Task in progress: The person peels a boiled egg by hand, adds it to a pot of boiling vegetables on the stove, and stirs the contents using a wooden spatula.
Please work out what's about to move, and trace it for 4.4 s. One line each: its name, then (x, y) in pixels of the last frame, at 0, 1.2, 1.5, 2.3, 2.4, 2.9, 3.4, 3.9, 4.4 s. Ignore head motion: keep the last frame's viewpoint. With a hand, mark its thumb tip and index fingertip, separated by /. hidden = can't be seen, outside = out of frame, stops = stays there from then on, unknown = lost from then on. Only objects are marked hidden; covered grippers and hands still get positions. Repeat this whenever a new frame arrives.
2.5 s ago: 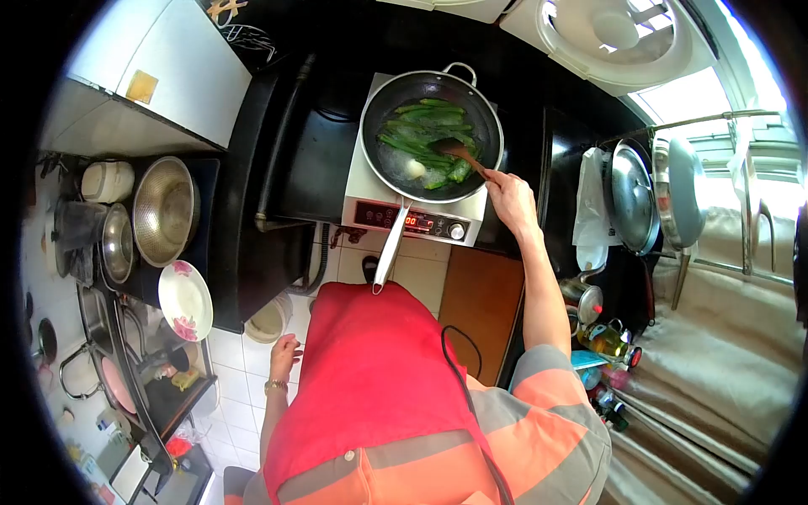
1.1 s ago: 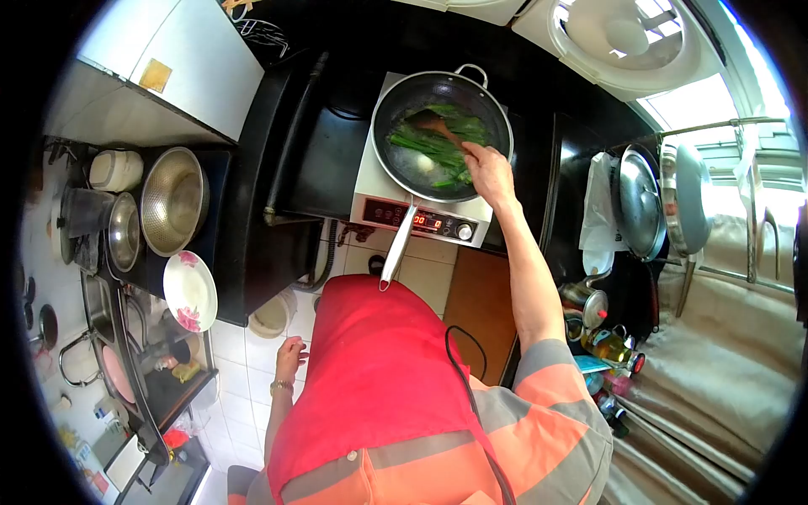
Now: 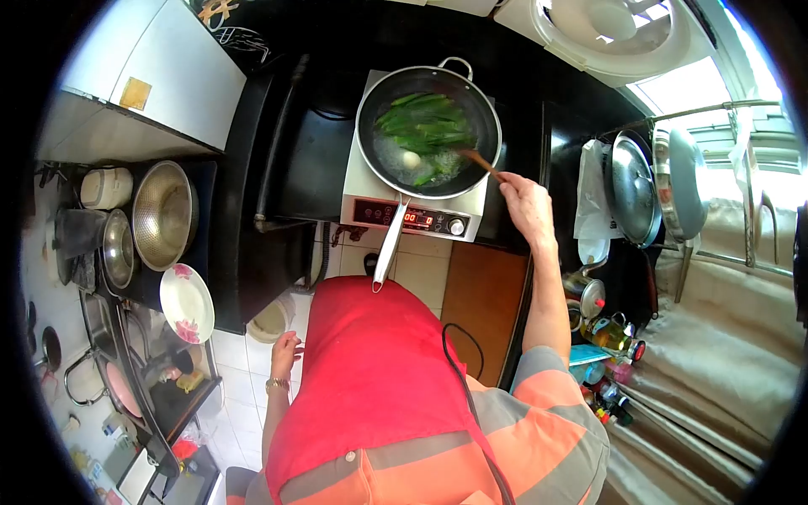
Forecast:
wooden spatula: (482, 163) (469, 164) (476, 142) (452, 121) (439, 116) (446, 139) (452, 141) (464, 160) (464, 168)
right hand: (506, 184)/(505, 174) (498, 185)/(496, 181) (493, 164)/(493, 155) (464, 139)/(464, 128) (452, 134)/(452, 122) (468, 162)/(466, 151) (473, 172)/(471, 158) (488, 188)/(486, 176) (491, 200)/(488, 186)

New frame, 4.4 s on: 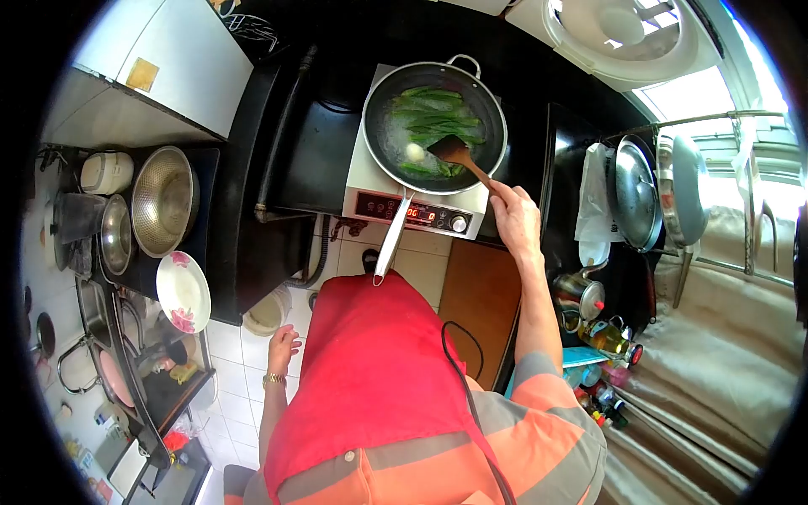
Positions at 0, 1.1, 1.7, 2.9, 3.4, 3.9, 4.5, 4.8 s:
wooden spatula: (470, 164) (479, 180) (496, 150) (495, 150) (464, 161) (459, 119) (459, 134) (464, 144)
green leafy vegetables: (436, 124) (440, 125) (433, 128) (434, 130) (433, 129) (432, 134) (430, 137) (431, 142)
right hand: (496, 197)/(494, 184) (503, 201)/(502, 194) (513, 178)/(512, 173) (509, 175)/(508, 169) (490, 189)/(487, 181) (475, 142)/(474, 130) (472, 155)/(473, 145) (477, 167)/(479, 158)

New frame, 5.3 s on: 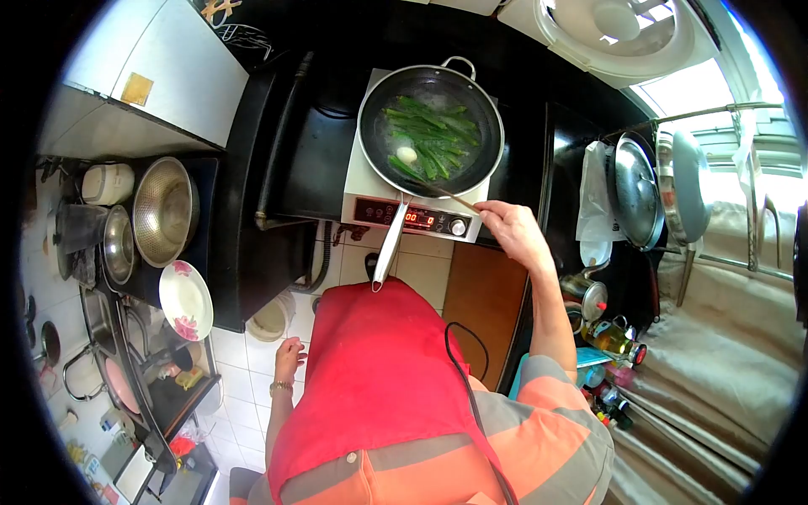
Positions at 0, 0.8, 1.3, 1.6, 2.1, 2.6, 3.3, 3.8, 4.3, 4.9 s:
wooden spatula: (457, 199) (451, 132) (447, 122) (471, 145) (469, 159) (433, 122) (458, 165) (465, 160) (471, 141) (466, 128)
peeled boiled egg: (407, 154) (406, 152) (407, 150) (407, 150) (407, 150) (407, 150) (392, 141) (383, 131) (363, 143) (363, 143)
green leafy vegetables: (432, 135) (424, 108) (424, 127) (428, 136) (424, 128) (429, 137) (424, 128) (426, 120) (424, 131) (434, 134)
right hand: (485, 213)/(482, 209) (466, 154)/(467, 144) (460, 140)/(460, 130) (495, 163)/(492, 156) (488, 179)/(482, 174) (453, 143)/(450, 130) (494, 187)/(491, 178) (489, 175)/(487, 168) (486, 155)/(484, 147) (489, 147)/(489, 137)

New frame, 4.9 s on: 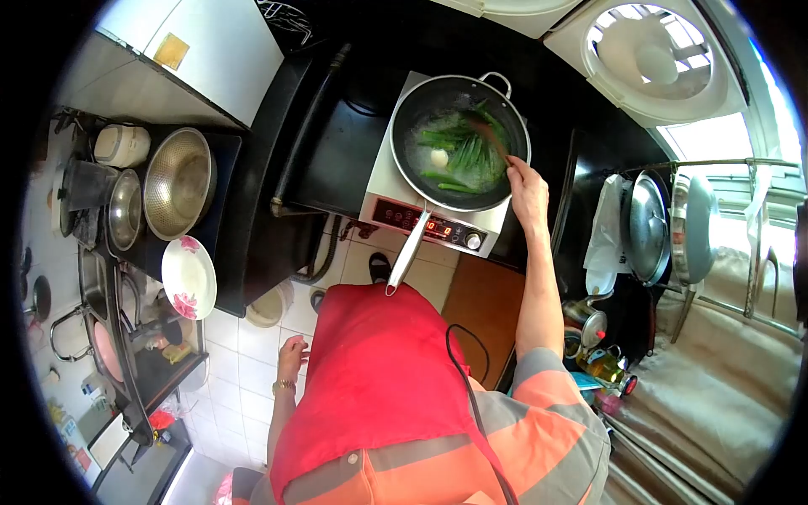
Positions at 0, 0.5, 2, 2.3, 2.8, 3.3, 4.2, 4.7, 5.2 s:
wooden spatula: (497, 146) (510, 179) (515, 170) (532, 185) (489, 144) (474, 144) (489, 179) (506, 180) (502, 166)
peeled boiled egg: (438, 158) (438, 158) (438, 158) (438, 158) (413, 135) (417, 157) (426, 166) stops
green leafy vegetables: (465, 148) (451, 148) (460, 159) (457, 151) (448, 137) (456, 156) (458, 143) (452, 144) (451, 143)
right hand: (517, 168)/(517, 158) (534, 210)/(534, 199) (536, 193)/(536, 181) (554, 206)/(553, 194) (512, 169)/(510, 155) (492, 163)/(492, 152) (511, 202)/(510, 193) (526, 199)/(525, 190) (521, 187)/(521, 180)

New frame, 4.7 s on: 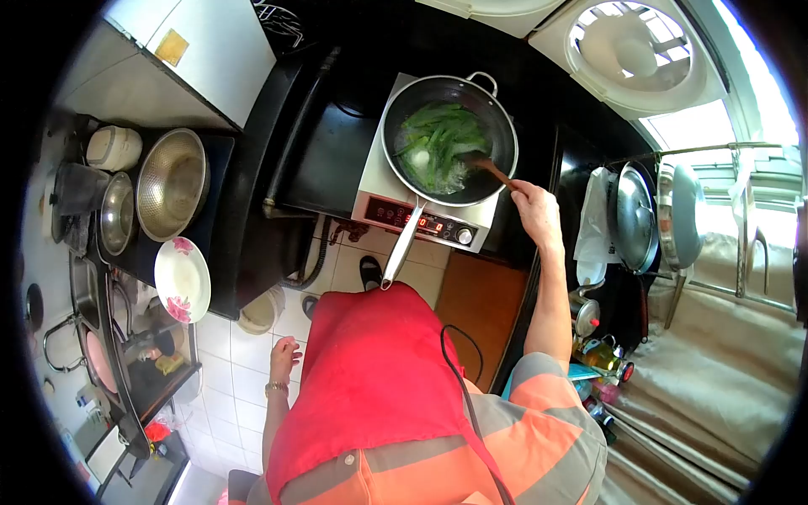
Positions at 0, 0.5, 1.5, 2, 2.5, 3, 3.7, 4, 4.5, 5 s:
wooden spatula: (496, 173) (492, 161) (459, 140) (450, 161) (468, 189) (491, 192) (478, 166) (477, 139) (472, 142) (479, 176)
green leafy vegetables: (443, 140) (442, 139) (445, 152) (451, 143) (451, 142) (450, 140) (443, 131) (438, 122) (444, 148) (440, 145)
right hand: (517, 190)/(516, 182) (511, 179)/(511, 173) (473, 156)/(472, 146) (481, 185)/(479, 174) (490, 206)/(489, 200) (510, 207)/(509, 201) (495, 183)/(494, 172) (493, 156)/(492, 144) (487, 154)/(485, 146) (494, 193)/(495, 184)

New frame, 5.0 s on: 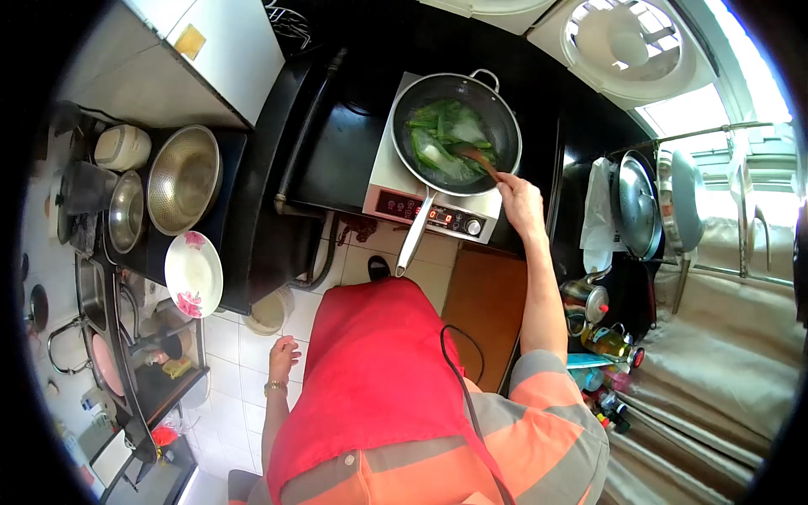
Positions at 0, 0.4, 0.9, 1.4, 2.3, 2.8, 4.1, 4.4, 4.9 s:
wooden spatula: (486, 165) (462, 151) (463, 136) (475, 136) (504, 164) (472, 138) (483, 151) (500, 159) (515, 148)
left hand: (291, 341)/(293, 336) (285, 358)/(287, 353) (277, 366)/(279, 360) (304, 359)/(307, 355) (315, 336)/(315, 331) (319, 347)/(319, 344) stops
right hand: (502, 181)/(502, 172) (473, 163)/(475, 156) (475, 155)/(478, 145) (488, 150)/(488, 140) (524, 183)/(521, 174) (493, 156)/(489, 145) (506, 175)/(504, 163) (522, 183)/(521, 173) (527, 166)/(525, 159)

